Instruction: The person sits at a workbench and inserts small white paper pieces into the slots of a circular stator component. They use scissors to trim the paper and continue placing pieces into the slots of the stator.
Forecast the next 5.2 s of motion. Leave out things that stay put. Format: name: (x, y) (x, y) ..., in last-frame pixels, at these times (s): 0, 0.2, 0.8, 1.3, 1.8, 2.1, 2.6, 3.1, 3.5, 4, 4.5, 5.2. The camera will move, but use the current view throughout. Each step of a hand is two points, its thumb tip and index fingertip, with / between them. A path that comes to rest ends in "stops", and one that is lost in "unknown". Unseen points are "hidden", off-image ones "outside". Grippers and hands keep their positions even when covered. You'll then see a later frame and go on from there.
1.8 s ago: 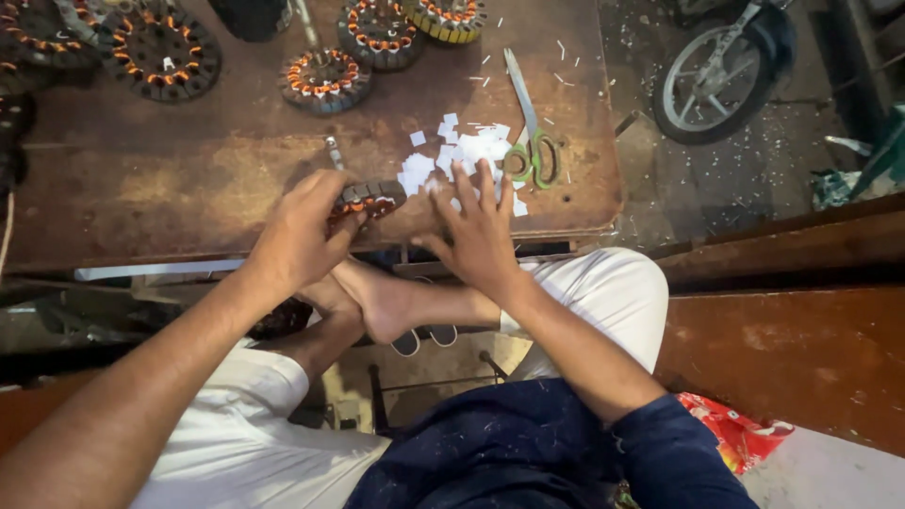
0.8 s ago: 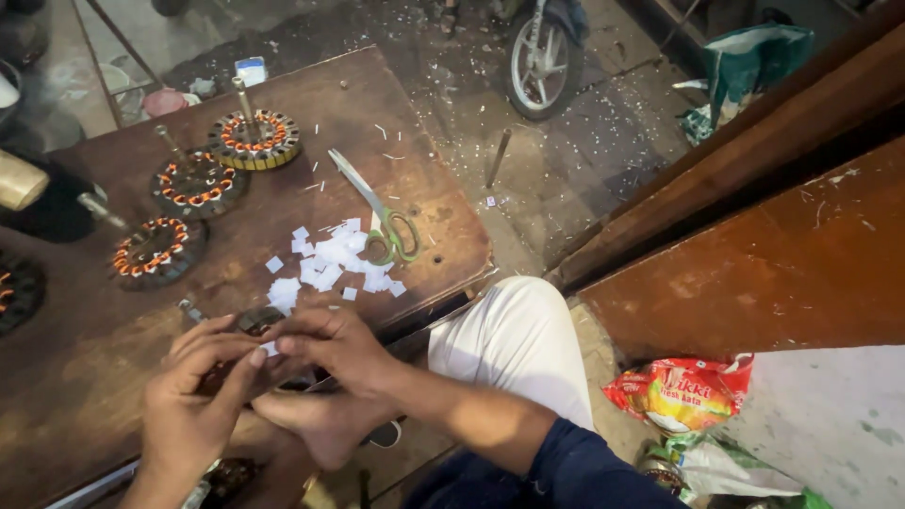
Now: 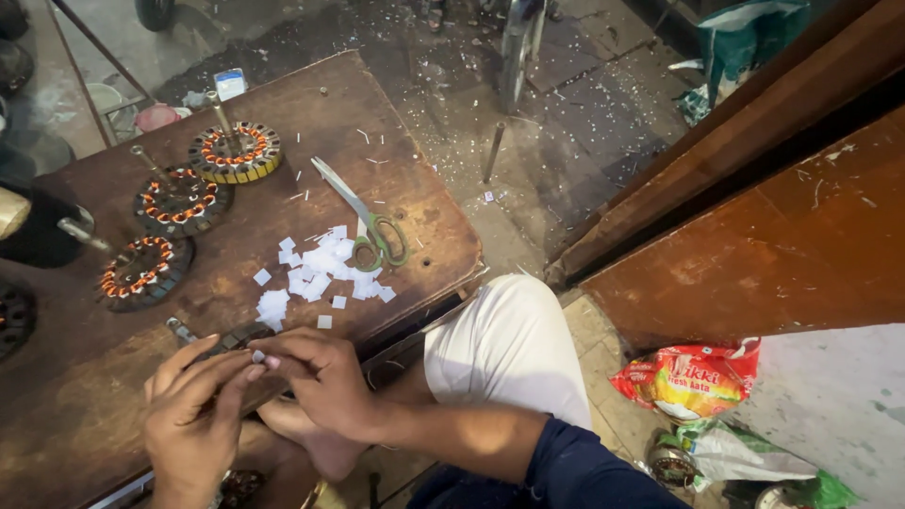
copper-wound stator with shaft: (229, 351) (230, 349) (232, 348) (226, 369) (223, 362) (223, 363) (232, 364) (233, 354) (233, 359) stops
small white paper piece: (259, 356) (258, 356) (253, 357) (264, 346) (243, 383) (244, 380) (241, 374) (258, 359) (270, 348) (262, 357) (254, 356) hidden
left hand: (247, 371)/(248, 356) (247, 371)/(246, 358) (245, 366)/(243, 360) (235, 380)/(187, 342) (226, 374)/(217, 338) (229, 376)/(220, 340) (230, 377)/(234, 340) (247, 353)/(225, 317) (247, 373)/(228, 341) (244, 374)/(235, 346) (242, 368)/(229, 348) (238, 376)/(232, 353)
right hand: (274, 357)/(258, 343) (270, 361)/(254, 340) (274, 359)/(250, 341) (278, 351)/(270, 338) (265, 395)/(253, 379) (268, 390)/(253, 376) (297, 435)/(269, 408) (321, 340)/(315, 329) (290, 352)/(276, 353) (289, 352)/(271, 352) (282, 354)/(262, 347) (273, 365)/(248, 360)

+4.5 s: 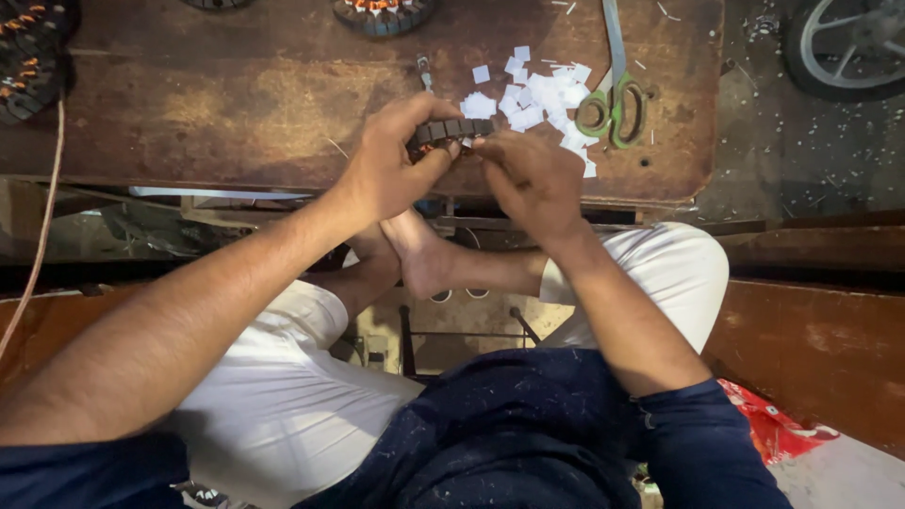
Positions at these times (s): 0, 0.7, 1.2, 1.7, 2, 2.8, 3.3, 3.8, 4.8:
copper-wound stator with shaft: (448, 134) (445, 141) (465, 130) (457, 139) (467, 156) (448, 185) (467, 170) (466, 144) (478, 128)
left hand: (451, 148)/(453, 120) (442, 154)/(452, 127) (467, 149)/(476, 112) (463, 153)/(474, 117) (466, 174)/(480, 134) (441, 223)/(440, 180) (458, 210)/(454, 173) (463, 171)/(478, 132) (490, 154)/(508, 96)
right hand: (489, 158)/(483, 139) (476, 164)/(465, 144) (497, 154)/(486, 138) (496, 166)/(490, 140) (488, 171)/(503, 121) (481, 200)/(476, 173) (489, 190)/(487, 158) (480, 165)/(485, 105) (590, 140)/(580, 123)

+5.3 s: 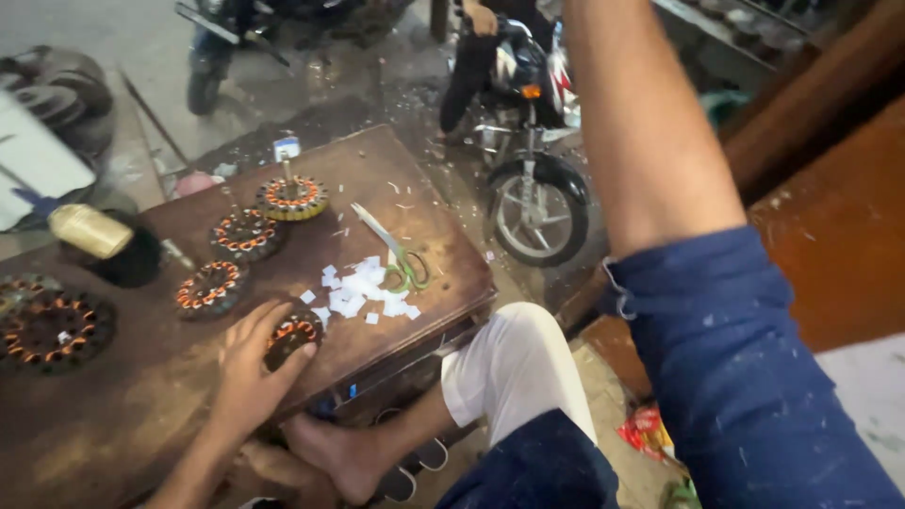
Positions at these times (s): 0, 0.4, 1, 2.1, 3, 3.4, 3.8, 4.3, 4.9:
copper-wound stator with shaft: (288, 339) (298, 346) (298, 343) (301, 352) (281, 351) (287, 345) stops
small white paper piece: hidden hidden (309, 330) hidden (302, 359) (301, 363) (300, 346) stops
left hand: (310, 346)/(289, 300) (321, 361)/(309, 315) (308, 337)/(303, 327) (305, 336)/(301, 322) (291, 365)/(282, 334) (280, 370)/(285, 334) (290, 359)/(285, 335) (288, 355)/(279, 340) (299, 363)/(287, 345)
right hand: (457, 39)/(462, 48) (395, 37)/(399, 40) (321, 330)/(314, 324) (322, 333)/(316, 329) (323, 359)/(307, 357) (330, 362)/(307, 360) (318, 352)/(308, 351) (317, 347)/(309, 339) (318, 343)/(308, 341)

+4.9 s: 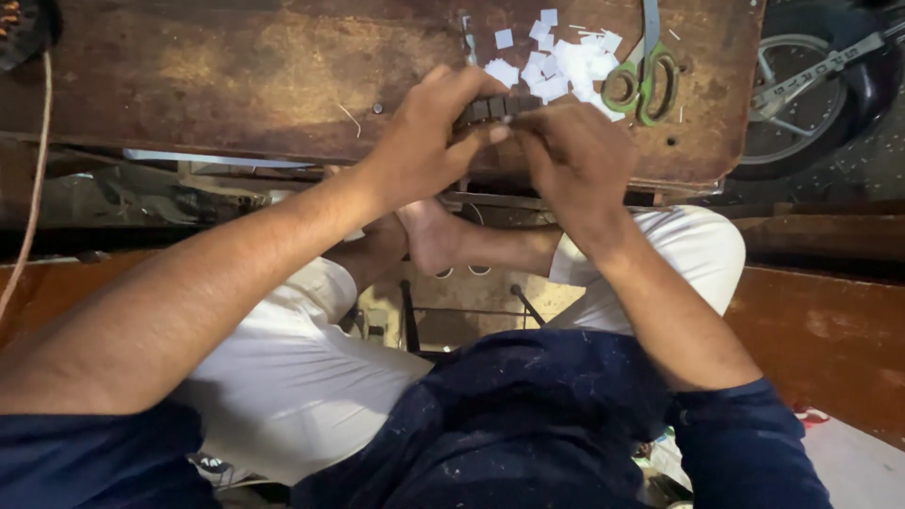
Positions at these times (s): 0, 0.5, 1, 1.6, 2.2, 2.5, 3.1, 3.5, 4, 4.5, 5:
copper-wound stator with shaft: (495, 110) (494, 140) (473, 106) (468, 101) (476, 102) (479, 92) (477, 92) (487, 88) (473, 97) (472, 88) (476, 99)
small white paper piece: hidden hidden hidden (498, 117) (498, 109) (488, 106) (488, 107) (492, 106) (483, 104) (474, 102) hidden
left hand: (495, 136)/(497, 105) (492, 175)/(495, 130) (462, 115)/(466, 79) (465, 125)/(478, 74) (477, 118)/(481, 85) (471, 109)/(470, 73) (474, 112)/(473, 79) (476, 110)/(482, 67) (466, 117)/(473, 71) (472, 109)/(475, 72) (470, 118)/(477, 85)
right hand: (524, 127)/(523, 118) (520, 167)/(526, 132) (523, 160)/(542, 103) (512, 139)/(509, 122) (522, 128)/(510, 106) (516, 125)/(503, 110) (494, 117)/(503, 99) (499, 118)/(510, 100) (487, 144)/(470, 107) (480, 121)/(478, 112) (494, 128)/(483, 109)

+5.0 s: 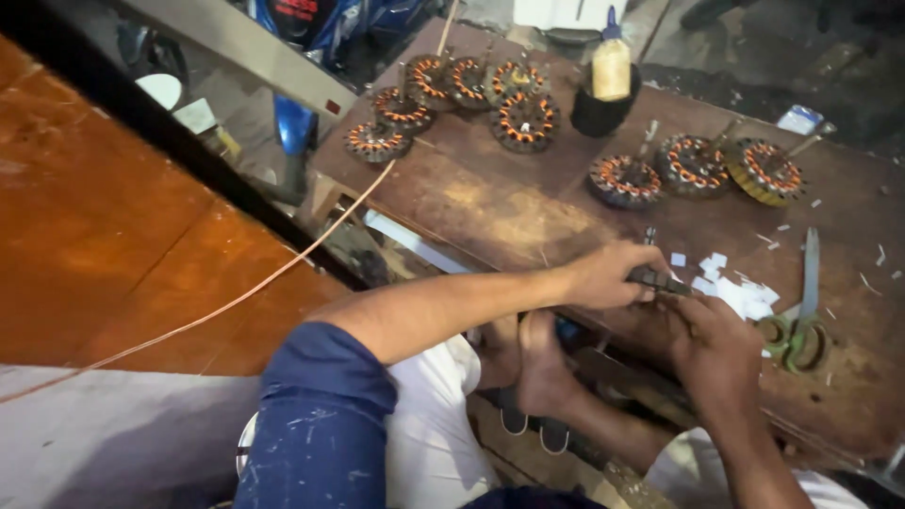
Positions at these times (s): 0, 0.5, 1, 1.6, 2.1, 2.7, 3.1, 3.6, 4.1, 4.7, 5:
copper-wound stator with shaft: (658, 281) (662, 276) (639, 312) (658, 275) (644, 261) (642, 270) (620, 244) (600, 243) stops
small white paper piece: hidden hidden hidden hidden hidden hidden (674, 339) (692, 318) (669, 289) (676, 275) (673, 269)
left hand: (647, 293)/(662, 273) (656, 293)/(670, 261) (622, 333)/(647, 297) (638, 275)/(666, 254) (634, 266)/(645, 244) (635, 275)/(641, 255) (637, 238)/(635, 214) (663, 265)/(659, 260) (663, 286)/(671, 277) (670, 275)/(671, 266) (672, 278)/(677, 269)
right hand: (671, 306)/(668, 290) (681, 298)/(706, 275) (664, 333)/(674, 309) (690, 303)/(719, 277) (667, 331)/(729, 295) (642, 338)/(706, 287) (673, 356)/(677, 334) (681, 329)/(708, 302) (679, 289)/(686, 269) (679, 282)/(681, 265) (711, 284)/(713, 268)

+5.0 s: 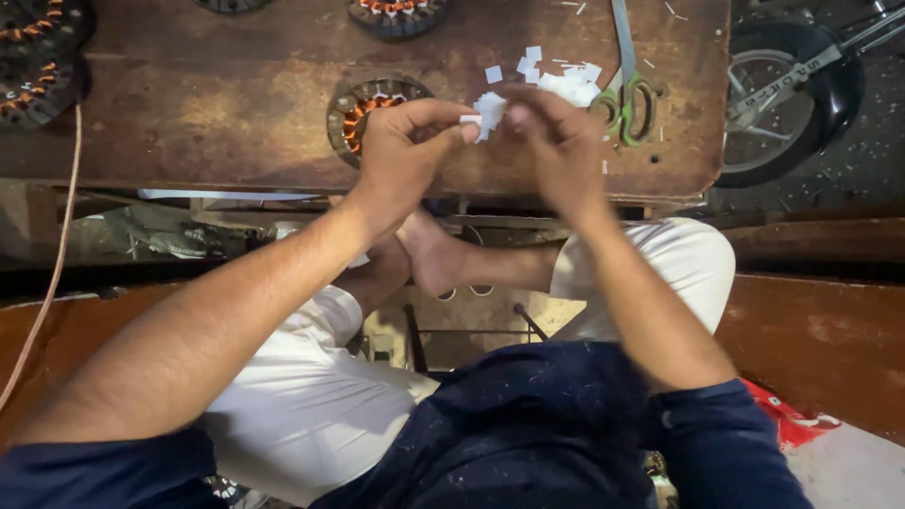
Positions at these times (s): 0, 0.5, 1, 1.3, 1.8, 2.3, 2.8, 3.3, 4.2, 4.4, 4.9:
green-handled scissors: (626, 76) (642, 71) (563, 121) (567, 120) (575, 130) (513, 163) (610, 103) (631, 119) stops
small white paper piece: (471, 122) (465, 113) (503, 151) (512, 153) (505, 143) (506, 130) (508, 142) (521, 162) (525, 155) (520, 153) hidden
left hand: (473, 133)/(476, 119) (468, 124)/(472, 112) (500, 165)/(506, 150) (500, 163)/(512, 145) (500, 154)/(509, 138) (492, 135)/(499, 121) (503, 152)/(503, 105) (512, 173)/(517, 126) (515, 168)/(516, 82) (513, 163)/(506, 86) (399, 120)/(368, 59)
right hand: (517, 118)/(512, 97) (636, 93)/(643, 64) (516, 156)/(550, 92) (523, 152)/(553, 96) (520, 169)/(557, 107) (472, 254)/(506, 159) (575, 178)/(608, 107) (532, 161)/(521, 146) (532, 164)/(525, 143) (522, 166)/(517, 145) (548, 132)/(540, 117)

